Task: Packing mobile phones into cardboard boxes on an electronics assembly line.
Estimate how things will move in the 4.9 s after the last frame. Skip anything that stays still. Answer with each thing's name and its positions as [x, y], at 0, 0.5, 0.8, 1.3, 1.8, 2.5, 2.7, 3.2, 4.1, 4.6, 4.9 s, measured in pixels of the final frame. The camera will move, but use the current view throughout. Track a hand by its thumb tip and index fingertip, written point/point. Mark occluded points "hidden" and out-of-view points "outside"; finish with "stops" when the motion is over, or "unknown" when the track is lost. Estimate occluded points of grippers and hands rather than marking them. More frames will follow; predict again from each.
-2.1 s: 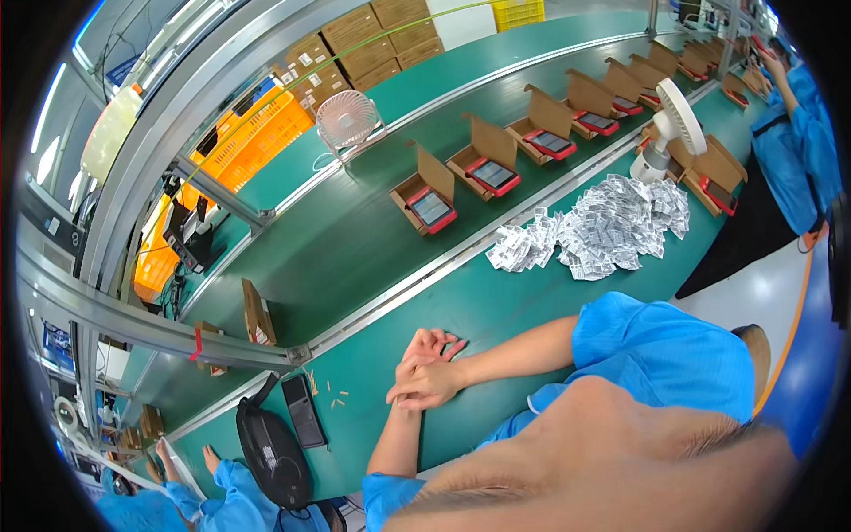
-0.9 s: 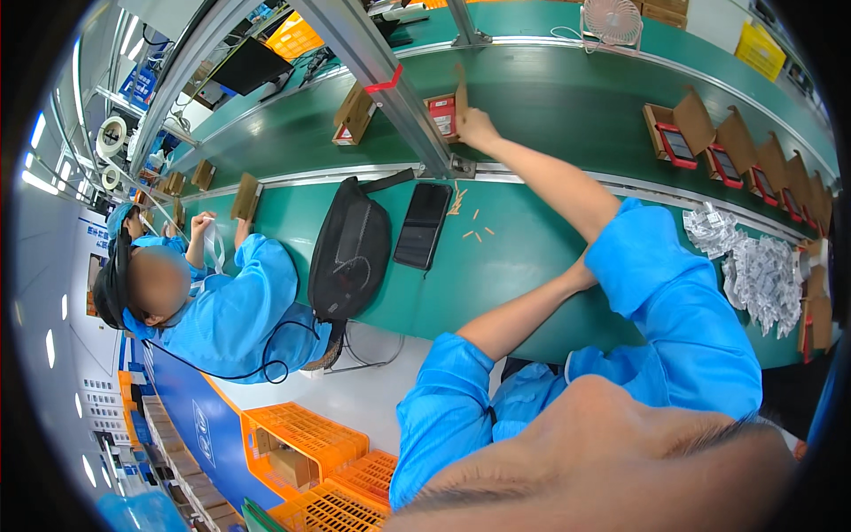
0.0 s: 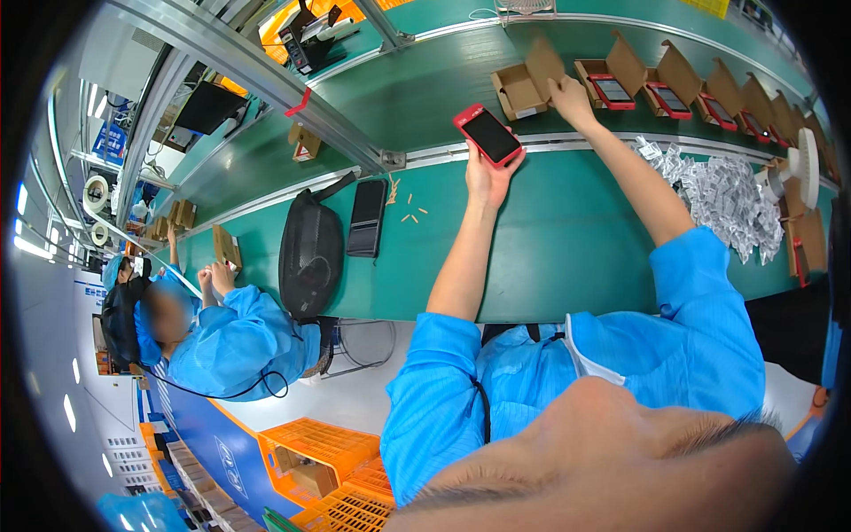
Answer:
brown cardboard box: [525, 82] [594, 70] stops
red mobile phone: [488, 136] [480, 138] [478, 140] [501, 148] [510, 133] [571, 78] stops
brown cardboard box: [304, 140] [304, 140] [304, 140] [304, 140] [304, 140] [304, 140] [304, 140] [304, 140] [304, 140] [304, 140] [354, 107]
left hand: [467, 139]/[493, 124] [487, 132]/[492, 136] [477, 133]/[494, 140] [476, 140]/[502, 125] [488, 135]/[516, 128] [551, 155]/[549, 146] [547, 157]/[545, 147] [545, 162]/[543, 152] [549, 162]/[546, 152] [499, 132]/[493, 125] [374, 117]/[358, 109]
right hand: [550, 83]/[554, 84] [521, 159]/[512, 148] [519, 165]/[516, 161] [634, 145]/[636, 132] [548, 137]/[538, 153] [711, 264]/[699, 269] [723, 287]/[739, 316] [654, 225]/[701, 273] [743, 313]/[760, 333] [687, 376]/[660, 371] [686, 374]/[658, 361]

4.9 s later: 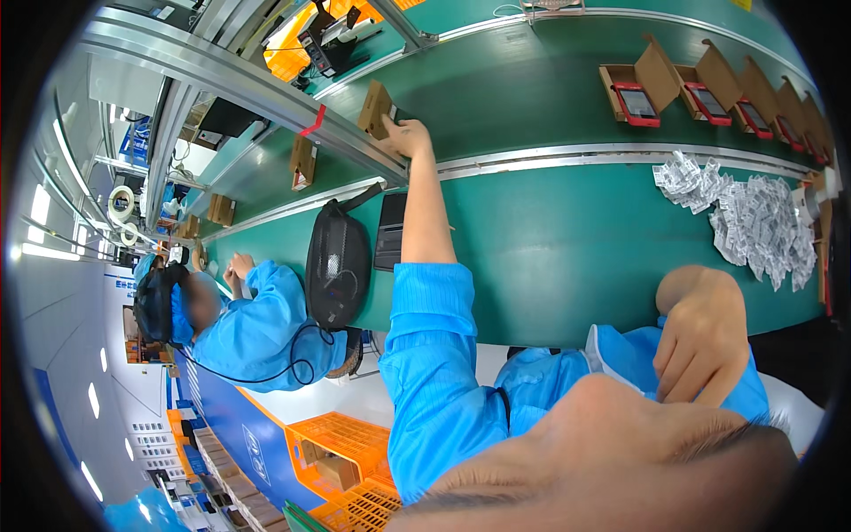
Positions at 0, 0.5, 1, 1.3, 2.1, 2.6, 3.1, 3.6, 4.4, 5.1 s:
brown cardboard box: [378, 112] [451, 109] [489, 104] [470, 110] [599, 99] stops
red mobile phone: hidden [449, 112] [492, 107] [496, 139] [498, 153] [497, 152] [538, 162] [592, 101] [602, 114] [602, 114]
left hand: [401, 120]/[383, 112] [484, 97]/[480, 89] [481, 110]/[483, 107] [468, 116]/[491, 101] [509, 131]/[509, 140] [487, 135]/[502, 138] [513, 142]/[543, 132] [530, 138]/[550, 132] [610, 377]/[619, 362] [633, 214]/[628, 185]
right hand: [693, 450]/[667, 439] [572, 135]/[563, 116] [509, 97]/[518, 86] [506, 117]/[495, 98] [540, 158]/[533, 152] [568, 212]/[568, 205] [585, 166]/[568, 185] [611, 107]/[600, 120] [563, 187]/[565, 182] [566, 196]/[563, 183]

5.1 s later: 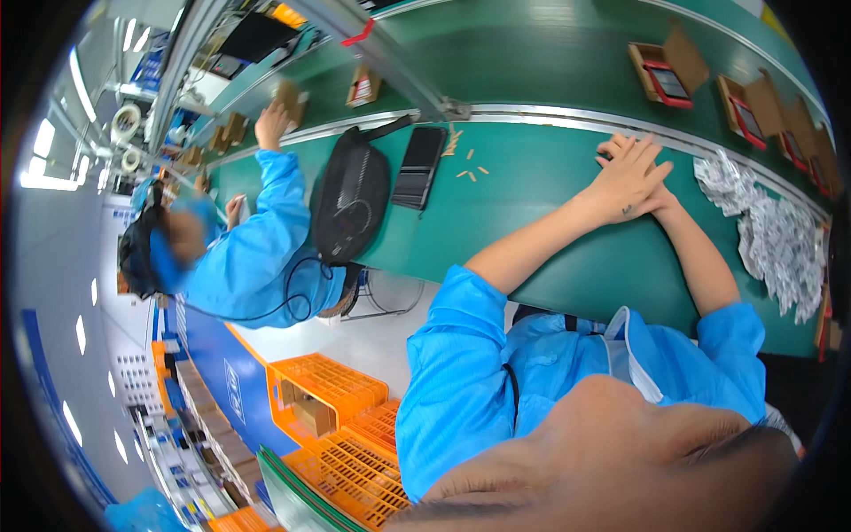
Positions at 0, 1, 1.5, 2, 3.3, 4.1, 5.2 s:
left hand: [674, 197]/[675, 167] [660, 202]/[656, 170] [660, 202]/[656, 169] [660, 198]/[658, 169] [417, 429]/[539, 422] [486, 422]/[527, 418] [493, 383]/[530, 387]
right hand: [606, 165]/[605, 152] [587, 156]/[582, 139] [592, 159]/[587, 143] [603, 161]/[600, 144] [601, 161]/[603, 152] stops

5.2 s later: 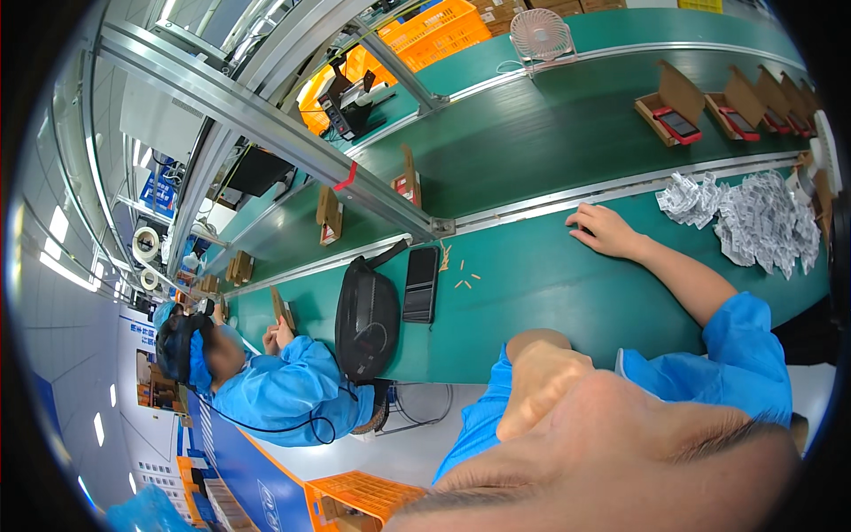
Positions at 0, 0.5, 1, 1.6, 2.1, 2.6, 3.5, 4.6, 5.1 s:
brown cardboard box: [407, 180] [407, 180] [407, 180] [407, 180] [471, 152] [520, 152] [647, 117] stops
red mobile phone: [403, 188] [403, 188] [403, 188] [403, 188] [477, 155] [517, 174] [513, 184] [553, 179] [645, 131]
left hand: [494, 437]/[527, 435] [499, 424]/[532, 423] [508, 413]/[540, 413] [473, 393]/[501, 399] [467, 150]/[466, 147] [497, 174]/[515, 156] [527, 167]/[520, 177] [542, 175]/[556, 156] [562, 170]/[556, 162]

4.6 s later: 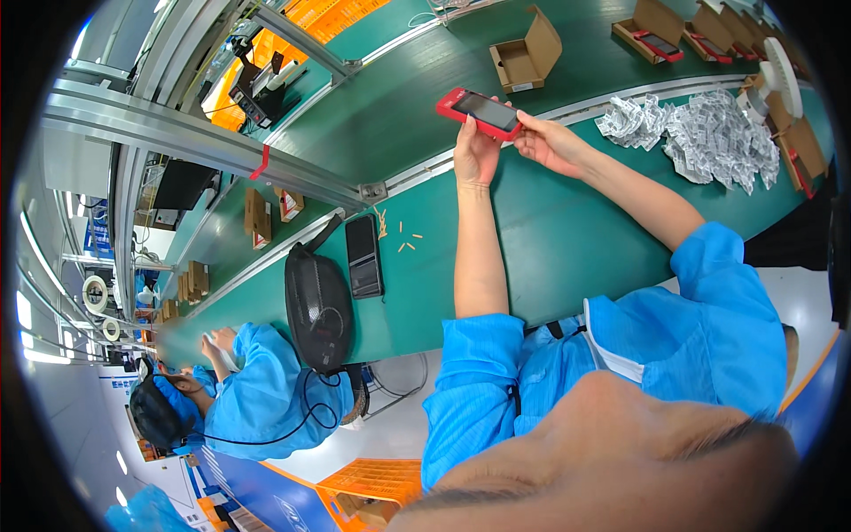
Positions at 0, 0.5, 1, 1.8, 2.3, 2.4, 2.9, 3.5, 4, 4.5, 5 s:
red mobile phone: [480, 114] [578, 54] stops
brown cardboard box: [289, 202] [289, 202] [289, 202] [289, 202] [289, 202] [289, 202] [289, 202] [289, 202] [289, 202] [289, 202] [341, 135]
left hand: [468, 118]/[481, 97] [489, 110]/[482, 104] [513, 114]/[508, 112] stops
right hand: [521, 114]/[510, 128] [526, 123]/[523, 123] [516, 172]/[510, 163] [516, 169]/[511, 164] [517, 170]/[511, 164] [517, 171]/[512, 165] [516, 170]/[510, 163] [517, 170]/[511, 164] [512, 160]/[507, 154] [344, 163]/[355, 152] [388, 107]/[393, 108]

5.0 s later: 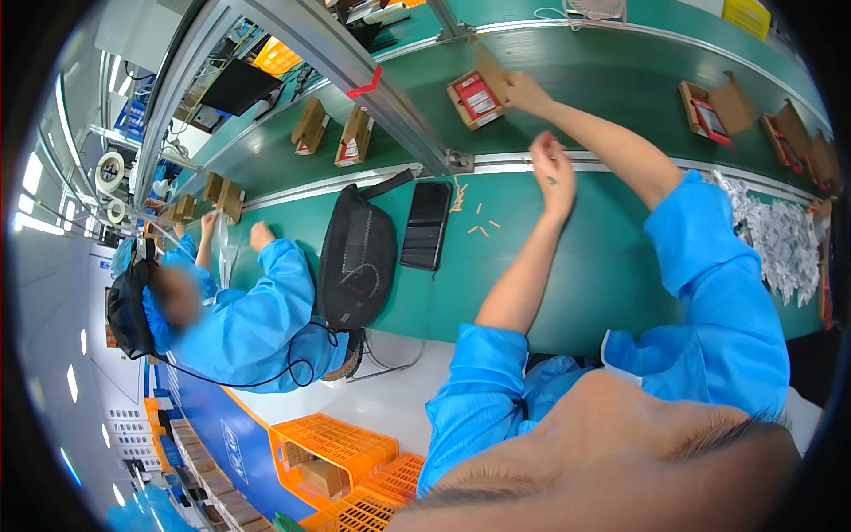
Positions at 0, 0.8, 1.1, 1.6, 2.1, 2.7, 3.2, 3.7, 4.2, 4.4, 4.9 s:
brown cardboard box: [480, 92] [623, 99] stops
red mobile phone: [475, 97] [532, 127] [537, 132] [537, 132] [535, 134] [571, 148] [615, 103] [627, 106] stops
brown cardboard box: [354, 136] [354, 136] [354, 136] [354, 136] [354, 136] [354, 136] [354, 136] [354, 136] [354, 136] [425, 104] [432, 98]
left hand: [557, 142]/[551, 133] [525, 129]/[540, 121] [545, 128]/[552, 133] [549, 130]/[551, 130] [550, 134]/[544, 130] [570, 138]/[596, 136] [576, 137]/[587, 132] [602, 158]/[601, 148] [481, 120]/[459, 114] [440, 112]/[418, 102] [425, 114]/[402, 111]
right hand: [497, 84]/[499, 87] [621, 119]/[619, 117] [593, 154]/[597, 139] [572, 144]/[567, 146] [652, 192]/[653, 194] [637, 164]/[622, 174] [637, 121]/[628, 129] [602, 191]/[600, 183] stops

